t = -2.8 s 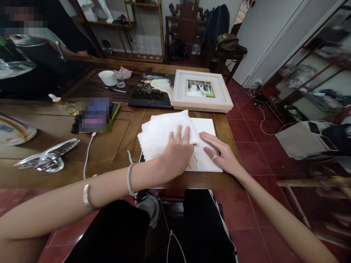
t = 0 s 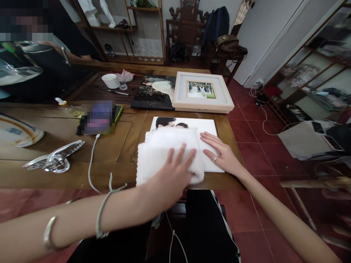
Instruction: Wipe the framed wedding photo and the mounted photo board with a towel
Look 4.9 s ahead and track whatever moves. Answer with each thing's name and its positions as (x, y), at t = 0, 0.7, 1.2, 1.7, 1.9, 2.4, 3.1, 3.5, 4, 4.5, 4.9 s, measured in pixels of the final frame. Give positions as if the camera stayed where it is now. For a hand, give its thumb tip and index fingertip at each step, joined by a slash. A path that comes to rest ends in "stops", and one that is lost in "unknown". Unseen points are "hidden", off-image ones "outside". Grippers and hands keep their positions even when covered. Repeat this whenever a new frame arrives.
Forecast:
white towel: (169, 155) (163, 130) (166, 139) (187, 171) (171, 152) (177, 127) (131, 130) (129, 128) (127, 128) (139, 124) (170, 141)
white mounted photo board with yellow stand: (182, 144) (182, 144) (182, 144) (182, 144) (182, 144) (182, 144) (181, 144) (179, 144) (185, 148) (238, 99) (214, 124)
left hand: (180, 179)/(188, 172) (160, 144)/(175, 145) (175, 161)/(185, 155) (209, 192)/(211, 184) (190, 170)/(195, 164) (181, 140)/(192, 139) (136, 144)/(138, 149) (134, 142)/(132, 148) (134, 142)/(130, 149) (145, 150)/(151, 150) (182, 173)/(191, 155)
right hand: (203, 150)/(198, 138) (204, 150)/(198, 138) (205, 150)/(199, 137) (212, 142)/(205, 131) (207, 148)/(202, 135) (205, 150)/(202, 136) (165, 179)/(167, 142) (170, 164)/(151, 159) (179, 164)/(169, 155) (217, 138)/(227, 131) (210, 143)/(230, 132)

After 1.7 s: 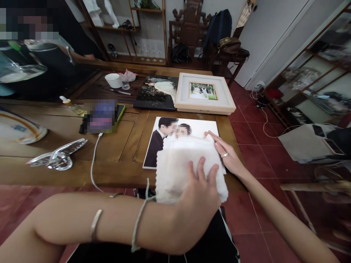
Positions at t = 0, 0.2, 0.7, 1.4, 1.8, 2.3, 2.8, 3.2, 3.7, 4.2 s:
white towel: (188, 171) (173, 152) (179, 128) (133, 130) (131, 127) (130, 128) (142, 124) (172, 141) (159, 144) (153, 142)
white mounted photo board with yellow stand: (184, 142) (184, 142) (184, 142) (184, 145) (182, 144) (188, 149) (244, 101) (218, 125) (189, 143) (181, 144)
left hand: (211, 192)/(213, 185) (192, 171)/(197, 165) (183, 140)/(194, 140) (138, 144)/(140, 149) (136, 141)/(135, 147) (136, 142)/(133, 148) (147, 149)/(154, 150) (184, 173)/(193, 156) (163, 168)/(174, 163) (169, 167)/(167, 162)
right hand: (214, 143)/(207, 132) (208, 149)/(204, 136) (207, 151)/(204, 137) (167, 178)/(169, 142) (172, 164)/(153, 159) (181, 164)/(171, 155) (220, 139)/(230, 133) (213, 144)/(233, 134) (230, 154)/(231, 150) (214, 152)/(214, 146)

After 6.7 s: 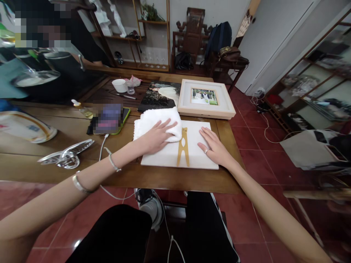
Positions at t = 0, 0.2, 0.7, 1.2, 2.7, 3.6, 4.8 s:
white towel: (158, 126) (152, 148) (160, 123) (156, 153) (149, 136) (153, 156) (170, 129)
left hand: (166, 141)/(174, 138) (156, 169)/(169, 167) (162, 136)/(174, 135) (162, 163)/(171, 165) (151, 153)/(161, 154) (147, 175)/(158, 184) (178, 143)/(187, 140)

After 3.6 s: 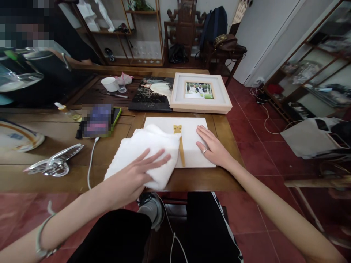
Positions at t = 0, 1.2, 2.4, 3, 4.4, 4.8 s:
white towel: (145, 157) (163, 128) (190, 155) (186, 127) (145, 162) (145, 126)
left hand: (140, 178)/(153, 186) (172, 141)/(183, 137) (213, 181)/(214, 172) (199, 130)/(203, 131) (147, 188)/(162, 182) (147, 142)/(158, 140)
right hand: (197, 143)/(194, 128) (197, 143)/(194, 129) (209, 130)/(202, 122) (198, 144)/(193, 135) (200, 148)/(195, 136) (200, 147)/(195, 136)

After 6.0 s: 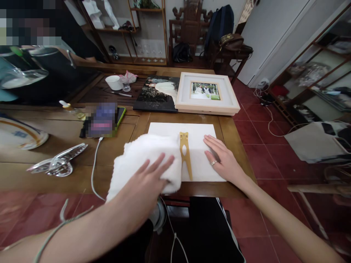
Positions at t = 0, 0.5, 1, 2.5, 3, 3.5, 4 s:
white towel: (147, 164) (155, 145) (162, 144) (185, 127) (198, 129) (176, 133) (178, 163)
left hand: (156, 191)/(168, 186) (153, 169)/(169, 167) (161, 164)/(176, 162) (195, 137)/(197, 140) (210, 138)/(213, 142) (189, 143)/(193, 140) (196, 183)/(201, 174)

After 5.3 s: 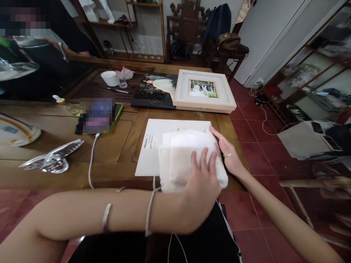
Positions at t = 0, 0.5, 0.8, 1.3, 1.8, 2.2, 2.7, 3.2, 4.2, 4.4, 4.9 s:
white towel: (191, 161) (169, 134) (163, 137) (158, 138) (147, 151) (145, 159) (147, 136) (147, 137) (145, 125) (164, 128) hidden
left hand: (214, 186)/(215, 175) (176, 151)/(186, 146) (169, 158)/(179, 155) (161, 159)/(172, 157) (154, 177)/(163, 174) (148, 183)/(163, 179) (148, 155)/(163, 152) (149, 158)/(163, 153) (160, 125)/(158, 129) (183, 129)/(182, 131) unknown
right hand: (219, 140)/(210, 128) (203, 150)/(198, 137) stops

